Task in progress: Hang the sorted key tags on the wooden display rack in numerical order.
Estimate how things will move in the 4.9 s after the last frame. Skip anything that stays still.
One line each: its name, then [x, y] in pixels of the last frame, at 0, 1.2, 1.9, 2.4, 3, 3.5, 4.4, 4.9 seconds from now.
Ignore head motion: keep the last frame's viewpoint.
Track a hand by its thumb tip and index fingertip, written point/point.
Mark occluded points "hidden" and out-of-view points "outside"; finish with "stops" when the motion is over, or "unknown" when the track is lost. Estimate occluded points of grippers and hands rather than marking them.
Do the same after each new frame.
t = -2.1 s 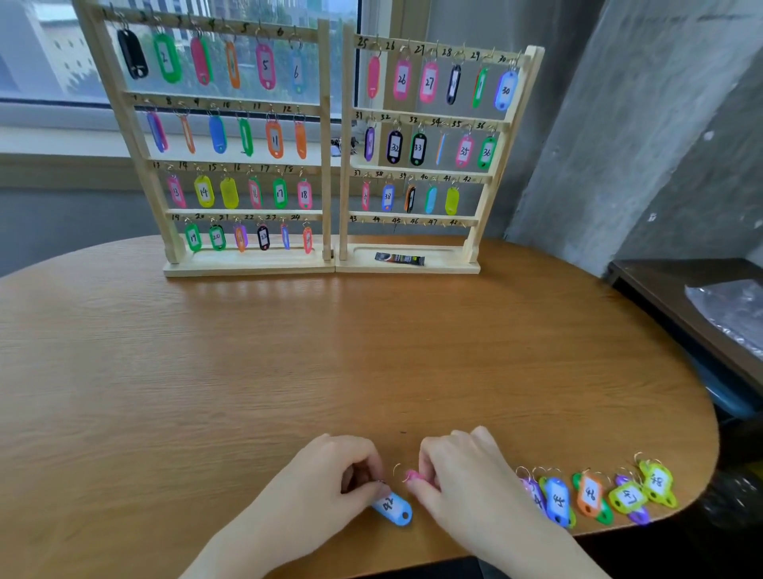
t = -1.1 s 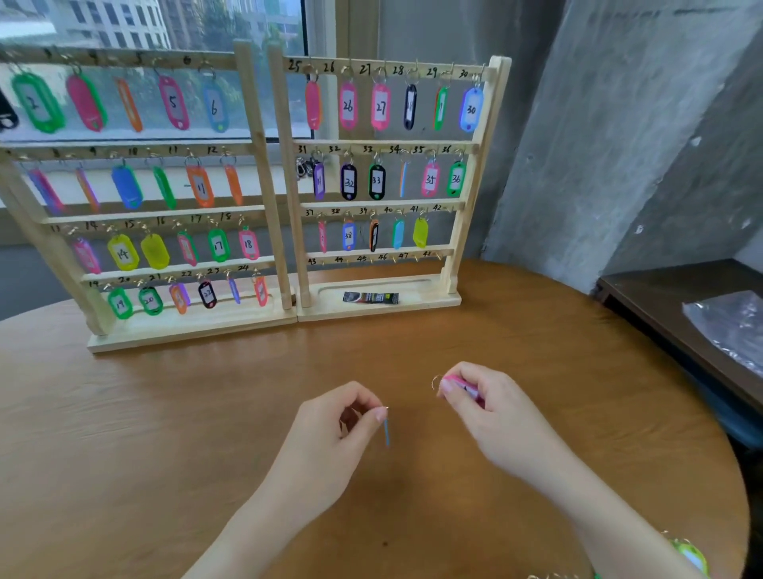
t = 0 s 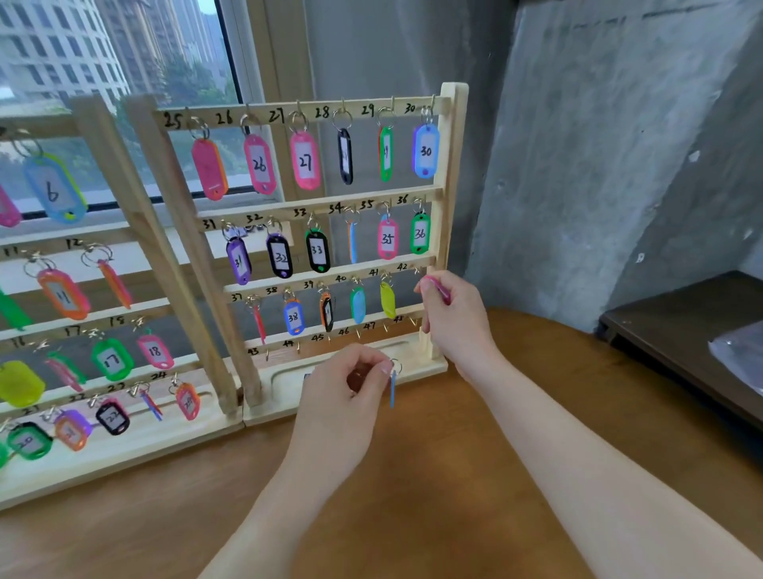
light blue key tag 42: [392, 389] [422, 292] stops
pink key tag 42: [440, 290] hidden [431, 374] hidden hidden hidden hidden hidden
left hand: [385, 362]/[395, 372] [411, 268]/[413, 290] outside outside outside outside outside outside
right hand: [426, 278]/[414, 286] [471, 356]/[477, 394] outside outside outside outside outside outside

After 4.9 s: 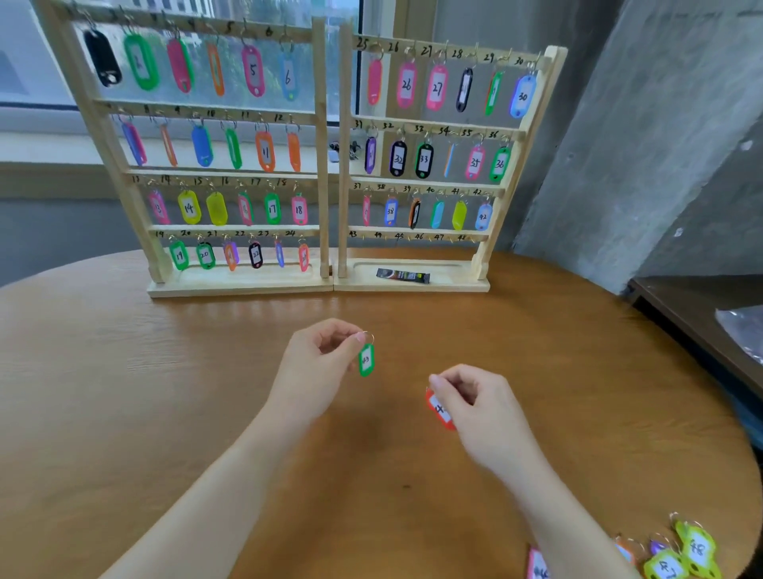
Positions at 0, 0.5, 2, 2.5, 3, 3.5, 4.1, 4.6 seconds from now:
green key tag 43: [366, 358] [366, 263] [358, 257] stops
red key tag 43: [440, 408] [406, 310] [360, 254] stops
pink key tag 44: [538, 565] [538, 565] [538, 565] [538, 565] [538, 565] [538, 565] [513, 555] [470, 527]
purple key tag 44: [561, 574] [561, 574] [561, 574] [561, 574] [561, 574] [561, 574] [543, 546] [508, 518]
left hand: [361, 337]/[368, 344] [356, 240]/[362, 248] [336, 285]/[343, 298] [352, 317]/[357, 335] [466, 459]/[473, 474] [558, 551]/[555, 508] [517, 522]/[530, 521] [469, 494]/[469, 507]
right hand: [431, 379]/[431, 404] [407, 283]/[397, 291] [374, 249]/[365, 262] [401, 287]/[396, 304] [501, 417]/[506, 437] [560, 568]/outside [536, 550]/[549, 551] [497, 506]/[523, 540]

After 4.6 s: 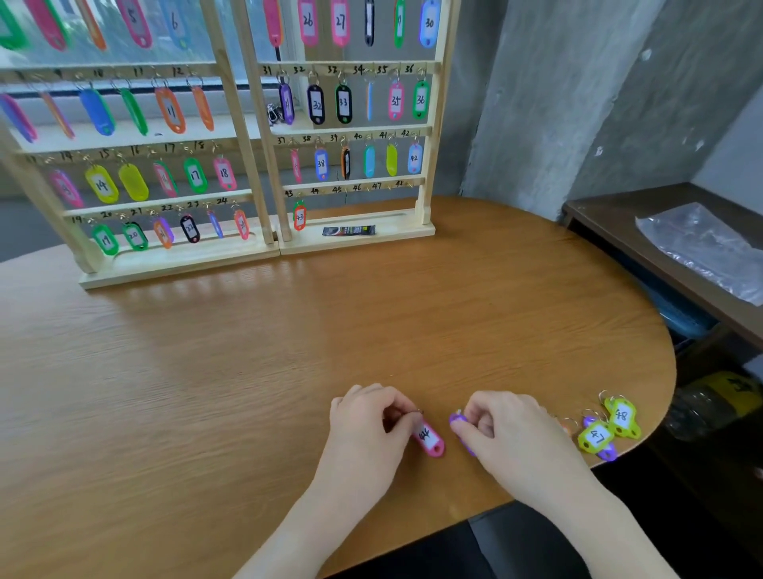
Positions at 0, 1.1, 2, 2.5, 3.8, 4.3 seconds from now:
pink key tag 44: [428, 438] [306, 233] [316, 208] [318, 198] [327, 219] [325, 214]
purple key tag 44: [460, 424] [337, 193] [324, 214] [327, 213] [324, 207] hidden
left hand: [422, 410]/[423, 421] [300, 222]/[306, 225] [310, 189]/[315, 194] [308, 177]/[316, 186] [317, 193]/[321, 204] [299, 252]/[312, 269]
right hand: [449, 416]/[473, 438] [334, 193]/[326, 203] [329, 198]/[318, 209] [330, 198]/[322, 209] [334, 219]/[335, 220] [353, 240]/[351, 237]

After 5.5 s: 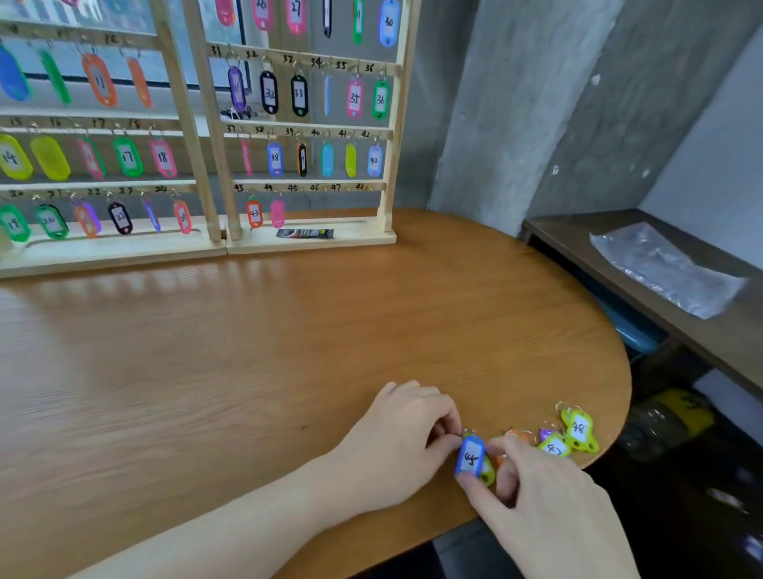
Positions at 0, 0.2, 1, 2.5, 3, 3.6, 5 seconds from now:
blue key tag 45: [471, 456] [463, 446] [341, 304] [300, 233] [283, 194] [299, 204] hidden
yellow key tag 45: [486, 470] [481, 466] [295, 319] [271, 302] [265, 304] [267, 276] [301, 208]
left hand: [463, 435]/[460, 436] [453, 430]/[450, 434] [290, 299]/[288, 310] [261, 282]/[264, 289] [250, 276]/[259, 286] [260, 250]/[270, 262] [296, 222]/[300, 243]
right hand: [449, 461]/[482, 464] [446, 455]/[470, 444] [361, 313]/[341, 323] [316, 223]/[302, 240] [300, 190]/[284, 197] [309, 200]/[297, 208] [327, 224]/[328, 236]

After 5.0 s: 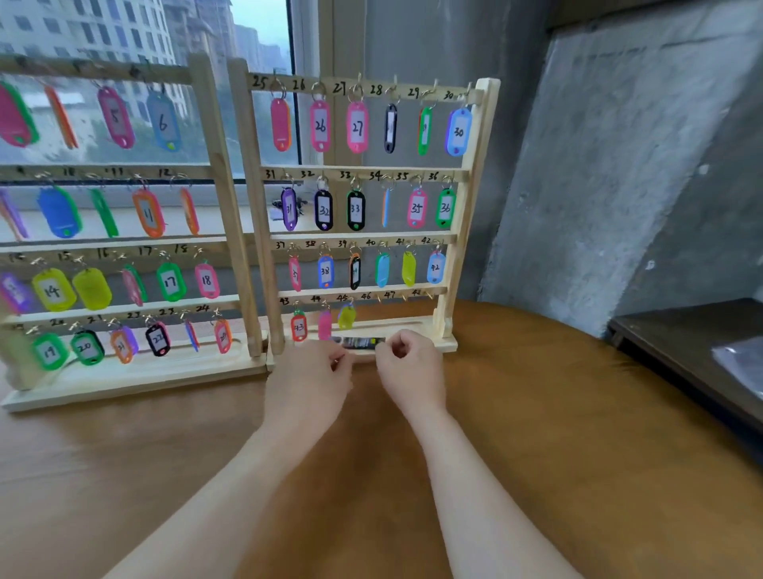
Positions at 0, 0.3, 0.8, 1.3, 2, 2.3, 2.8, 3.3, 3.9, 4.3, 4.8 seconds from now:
orange key tag 46: hidden hidden outside outside outside [439, 548] [354, 426] [335, 426] [332, 421] [352, 349] [363, 332]
green key tag 46: hidden hidden outside outside outside outside [403, 388] [398, 331] [395, 319] [387, 319] [383, 316]
left hand: [348, 349]/[352, 375] [415, 437]/[408, 492] outside outside outside [437, 554]/[435, 569] [337, 438]/[353, 447] [333, 414]/[336, 449] [335, 417]/[337, 440] [355, 346]/[361, 359] [378, 302]/[384, 308]
right hand: [383, 345]/[384, 362] [474, 386]/[485, 417] outside outside outside outside [394, 383]/[380, 409] [388, 319]/[374, 335] [387, 308]/[381, 330] [388, 318]/[388, 347] [409, 325]/[407, 329]

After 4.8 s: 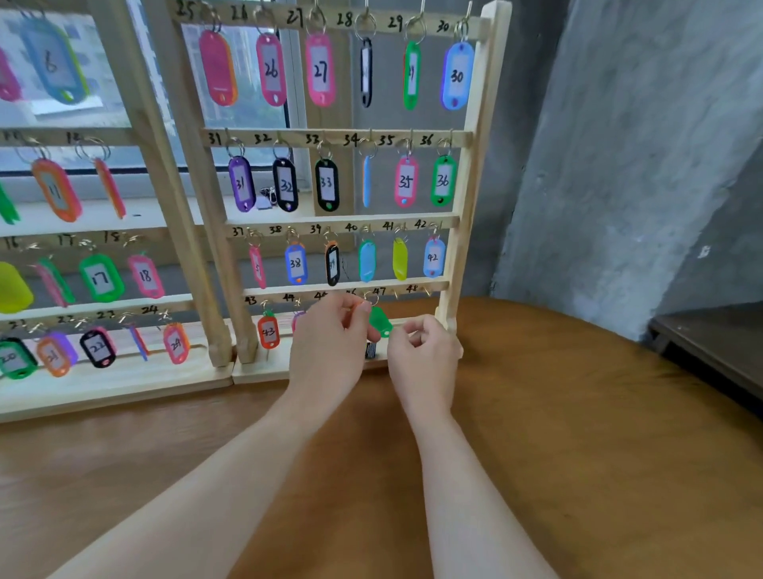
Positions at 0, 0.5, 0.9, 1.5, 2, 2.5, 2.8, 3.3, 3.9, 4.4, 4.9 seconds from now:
orange key tag 46: [342, 336] [357, 319] [365, 318] [365, 318] [365, 318] [365, 318] [365, 318] [365, 318] [365, 318] [365, 318] hidden
yellow key tag 47: outside outside outside outside outside outside outside outside [277, 469] [332, 350] [361, 305]
purple key tag 47: outside outside outside outside outside outside outside outside [407, 397] [394, 309] [395, 313]
left hand: [361, 299]/[369, 307] [355, 314]/[356, 342] [365, 380]/[371, 407] outside outside outside outside outside [297, 449]/[317, 464] [349, 342]/[355, 357] [374, 295]/[378, 303]
right hand: [401, 327]/[398, 332] [397, 329]/[392, 334] [421, 340]/[411, 350] outside outside outside outside outside [414, 391]/[391, 418] [400, 297]/[381, 317] [400, 307]/[385, 326]

